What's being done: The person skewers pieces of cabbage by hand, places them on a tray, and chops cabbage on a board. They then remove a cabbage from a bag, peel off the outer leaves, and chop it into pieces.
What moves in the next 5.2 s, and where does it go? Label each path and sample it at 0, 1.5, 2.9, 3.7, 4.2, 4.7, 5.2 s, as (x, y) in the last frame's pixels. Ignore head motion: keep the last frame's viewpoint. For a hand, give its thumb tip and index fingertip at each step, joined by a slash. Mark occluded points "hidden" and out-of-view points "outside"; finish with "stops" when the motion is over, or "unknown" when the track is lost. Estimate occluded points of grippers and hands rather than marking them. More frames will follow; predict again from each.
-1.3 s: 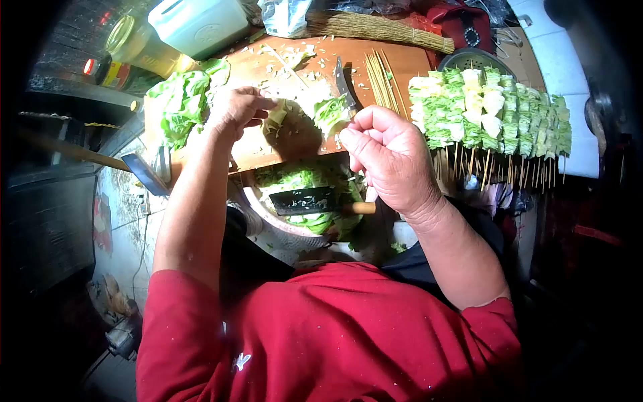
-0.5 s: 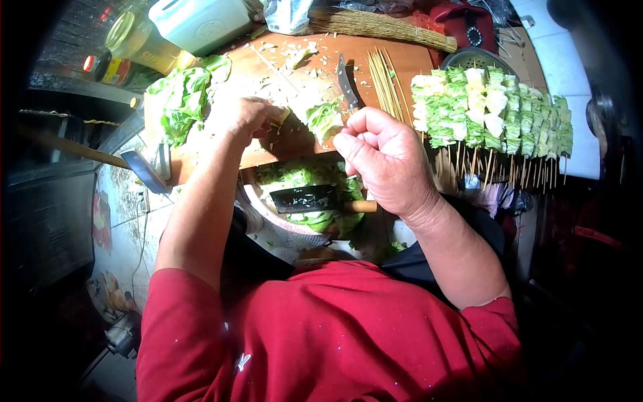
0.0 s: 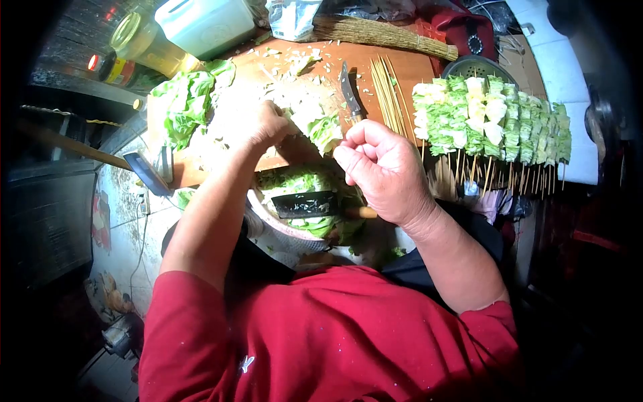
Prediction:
bamboo skewer loaded with cabbage: (315, 123) (282, 133) (297, 121) (304, 120) (321, 120) stops
folded cabbage leaves: hidden hidden hidden (199, 152) (208, 155) (222, 160) (226, 153)
small cabbage piece: (281, 109) (228, 74) (285, 91) (293, 104) hidden hidden hidden
left hand: (289, 129)/(280, 120) (225, 77)/(226, 68) (266, 88)/(268, 75) (250, 105)/(254, 84) (201, 148)/(192, 136) (224, 162)/(226, 164) (231, 157)/(229, 143)
right hand: (342, 152)/(345, 155) (310, 159)/(316, 162) (317, 153)/(323, 156) (324, 154)/(325, 150) (353, 145)/(351, 135) (352, 218)/(351, 210) (354, 213)/(353, 210)

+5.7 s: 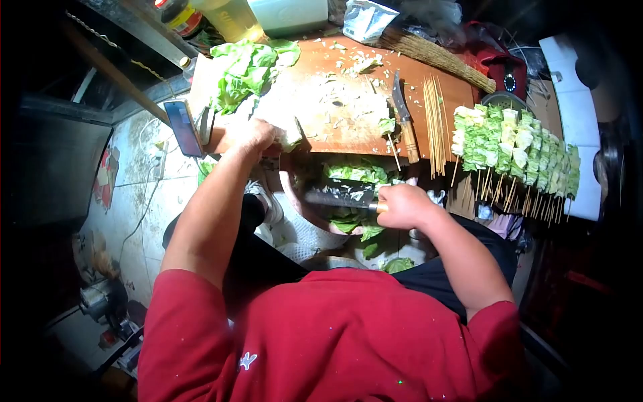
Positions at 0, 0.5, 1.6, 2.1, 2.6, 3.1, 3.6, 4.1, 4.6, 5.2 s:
cleaver with wooden handle: (352, 198) (326, 144) (315, 138) (328, 141) (332, 136) (328, 135) (318, 145) (319, 144) (320, 138) (315, 132)
folded cabbage leaves: (284, 131) (296, 134) (296, 128) (302, 118) (304, 119) (299, 124) (292, 131) (293, 128) stops
left hand: (288, 130)/(284, 134) (299, 132)/(295, 136) (298, 130)/(293, 131) (304, 118)/(300, 115) (304, 116)/(300, 116) (297, 122)/(287, 120) (292, 136)/(284, 135) (290, 128)/(289, 127) (292, 119)/(290, 121) (295, 126)/(291, 120)
right hand: (387, 213)/(388, 204) (342, 196)/(349, 191) (323, 175)/(328, 174) (344, 191)/(350, 190) (352, 184)/(357, 184) (342, 175)/(349, 172) (343, 191)/(353, 184) (346, 187)/(356, 180) (346, 181)/(355, 176) (340, 168)/(345, 162)

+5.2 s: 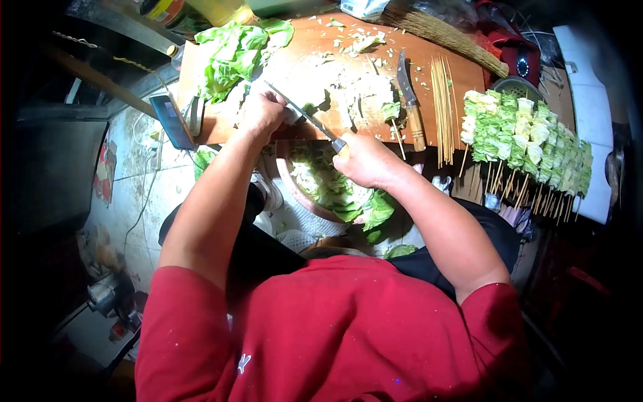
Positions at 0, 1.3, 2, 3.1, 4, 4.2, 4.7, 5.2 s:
cleaver with wooden handle: (310, 120) (294, 126) (319, 120) (350, 210) (342, 216) stops
folded cabbage leaves: (289, 115) (283, 122) (290, 106) (247, 83) (301, 117) (329, 130) (297, 106) (274, 121)
left hand: (289, 113)/(284, 107) (281, 116)/(272, 107) (292, 100)/(283, 94) (251, 99)/(244, 70) (296, 115)/(296, 106) (319, 121)/(321, 115) (289, 97)/(291, 91) (269, 119)/(267, 110)
right hand: (339, 159)/(345, 152) (332, 166)/(338, 160) (348, 175)/(356, 160) (388, 214)/(388, 206) (351, 173)/(349, 154) (347, 162)/(346, 136) (345, 174)/(340, 162) (344, 200)/(345, 197)

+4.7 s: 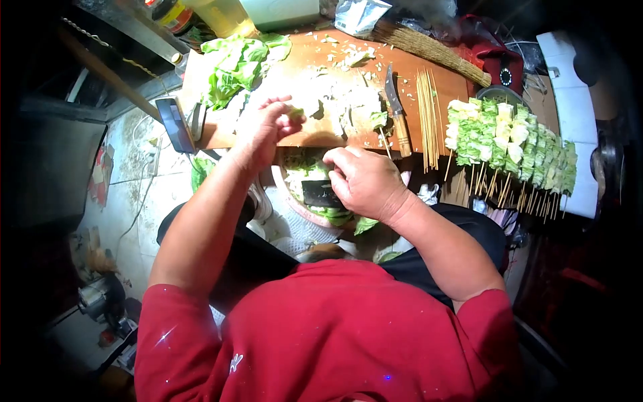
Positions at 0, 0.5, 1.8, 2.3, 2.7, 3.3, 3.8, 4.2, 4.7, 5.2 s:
bamboo skewer loaded with cabbage: (374, 112) (374, 112) (374, 112) (375, 112) (342, 111) (318, 122) (322, 123) (329, 119) (327, 110) (352, 104)
folded cabbage leaves: (293, 113) (271, 128) (276, 133) (283, 114) (276, 83) (270, 76) (283, 80) (307, 89) (308, 83) (336, 79)
left hand: (287, 104)/(288, 99) (267, 126)/(265, 117) (279, 130)/(271, 129) (282, 106)/(281, 105) (272, 84)/(272, 81) (268, 82)/(262, 75) (286, 88)/(276, 72) (291, 92)/(295, 76) (280, 73)/(287, 58) (307, 96)/(296, 87)
right hand: (336, 171)/(331, 160) (335, 197)/(336, 194) (348, 191)/(347, 188) (382, 138)/(393, 138) (368, 142)/(371, 144) (347, 161)/(350, 163) (345, 161)/(348, 165) (348, 154)/(351, 158) (352, 146)/(354, 149) (375, 139)/(376, 143)

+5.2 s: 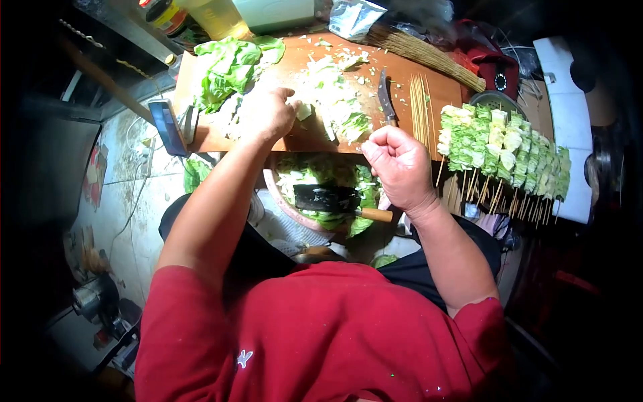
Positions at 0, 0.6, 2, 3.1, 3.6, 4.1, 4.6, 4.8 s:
bamboo skewer loaded with cabbage: (343, 113) (351, 110) (566, 183) (561, 176) stops
bamboo skewer: hidden hidden hidden hidden hidden (420, 136) (342, 168) (339, 165)
pale cabbage chunk: hidden hidden (286, 126) (278, 108) (286, 105) (288, 102) (284, 100) (280, 98)
left hand: (299, 101)/(288, 91) (313, 96)/(314, 87) (284, 126)/(283, 120) (279, 106)/(276, 94) (288, 106)/(285, 96) (292, 109)/(290, 89) (281, 103)/(277, 87) (277, 100)/(276, 86)
right hand: (366, 147)/(367, 152) (374, 149)/(378, 151) (561, 201)/(559, 201) (464, 170)/(461, 164) (414, 142)/(419, 143) (416, 135)/(426, 139) (349, 182)/(356, 179) (346, 175)/(353, 173)

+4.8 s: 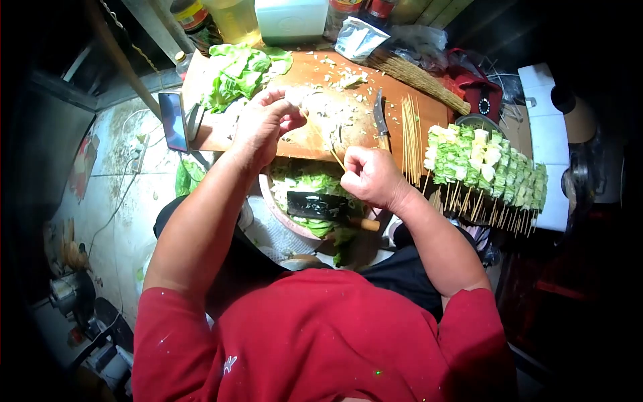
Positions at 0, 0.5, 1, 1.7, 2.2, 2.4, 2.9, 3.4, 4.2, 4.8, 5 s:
bamboo skewer: (343, 167) (342, 157) (345, 154) (346, 143) (383, 121) (390, 124) (404, 130) (409, 120) (403, 137) stops
pale cabbage chunk: (295, 103) (299, 94) (326, 110) (342, 133) (383, 123) (390, 126) (407, 132) (410, 122) (403, 134) (398, 142) (398, 142)
left hand: (294, 104)/(292, 92) (303, 96)/(296, 84) (327, 119)/(325, 105) (338, 143)/(337, 127) (279, 127)/(273, 115) (289, 124)/(282, 116) (324, 118)/(329, 105) (341, 166)/(342, 154) (307, 184)/(318, 172) (298, 188)/(308, 173) (296, 190)/(306, 171)
right hand: (349, 176)/(355, 175) (342, 165)/(349, 170) (344, 163)/(350, 167) (345, 147)/(347, 154) (389, 135)/(389, 141) (397, 138)/(397, 145) (417, 147)/(415, 153) (416, 136)/(416, 142) (366, 141)/(368, 131) (352, 134)/(351, 120) (355, 171)/(354, 161)

